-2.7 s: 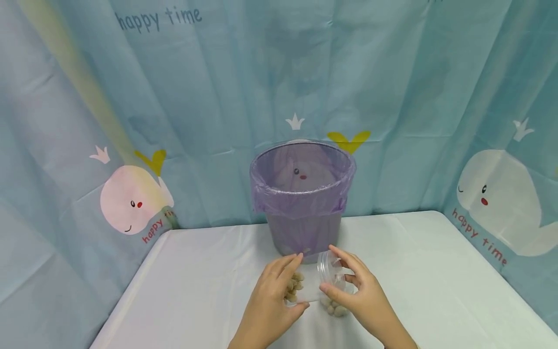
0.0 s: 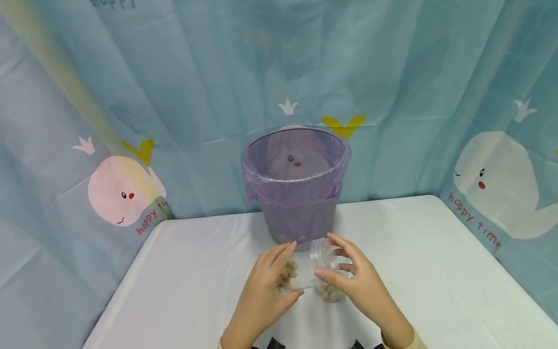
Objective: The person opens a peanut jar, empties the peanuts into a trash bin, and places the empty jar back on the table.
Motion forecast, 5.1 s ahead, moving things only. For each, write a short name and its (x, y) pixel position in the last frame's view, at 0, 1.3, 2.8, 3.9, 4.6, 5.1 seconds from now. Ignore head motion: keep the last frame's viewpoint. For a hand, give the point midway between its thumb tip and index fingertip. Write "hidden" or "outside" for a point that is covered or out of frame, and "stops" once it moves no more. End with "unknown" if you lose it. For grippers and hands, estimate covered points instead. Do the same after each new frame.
clear plastic peanut jar: (297, 269) (297, 270) (296, 270) (288, 260) (268, 251) (260, 249)
left hand: (294, 271) (295, 271) (293, 271) (279, 264) (258, 255) (249, 253)
right hand: (317, 252) (315, 255) (318, 253) (319, 253) (314, 256) (307, 262)

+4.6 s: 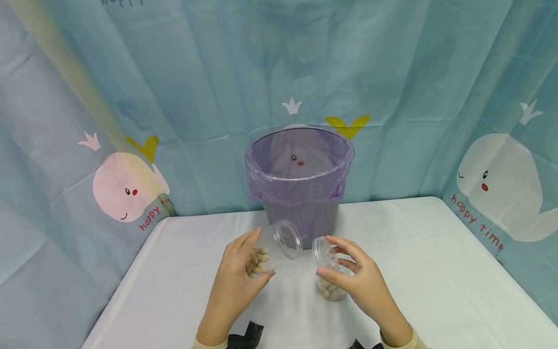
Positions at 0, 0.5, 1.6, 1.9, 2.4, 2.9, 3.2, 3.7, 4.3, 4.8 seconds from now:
clear plastic peanut jar: (271, 249) (263, 247) (249, 242) (247, 241) (237, 240) stops
clear round plastic lid: (323, 254) (317, 259) (290, 278) (285, 279) (283, 281) (283, 283) (284, 284) (285, 286) stops
left hand: (261, 253) (252, 251) (238, 248) (236, 248) (226, 247) stops
right hand: (317, 255) (310, 260) (275, 279) (270, 281) (268, 283) (270, 286) (272, 289) stops

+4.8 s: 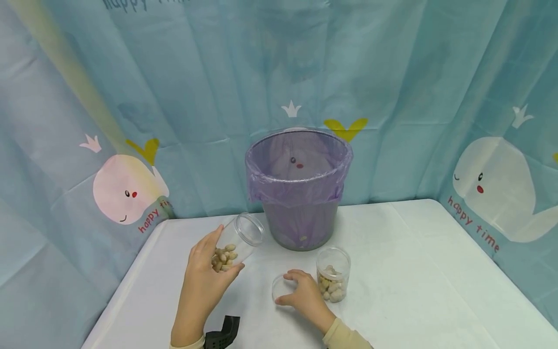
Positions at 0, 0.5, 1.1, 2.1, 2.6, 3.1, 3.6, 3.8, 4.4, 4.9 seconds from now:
clear plastic peanut jar: (236, 243) (237, 243) (238, 243) (238, 244) (236, 244) (237, 244) (232, 245) (228, 240) (219, 220) (219, 204)
right hand: (273, 293) (273, 294) (273, 296) (273, 296) (273, 294) (268, 297) (282, 282) (290, 273) (324, 235) (342, 211)

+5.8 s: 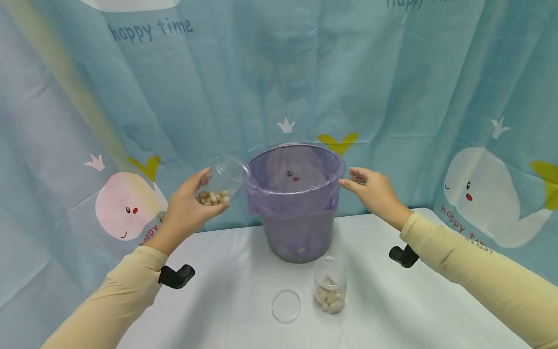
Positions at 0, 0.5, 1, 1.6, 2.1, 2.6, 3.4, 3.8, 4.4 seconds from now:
clear plastic peanut jar: (222, 181) (228, 171) (233, 160) (245, 155) (252, 151) (256, 152) (261, 144) (270, 161) (271, 159)
left hand: (213, 187) (218, 174) (223, 162) (232, 157) (240, 151) (244, 153) (248, 146) (257, 156) (256, 154)
right hand: (341, 175) (339, 160) (336, 149) (331, 151) (330, 158) stops

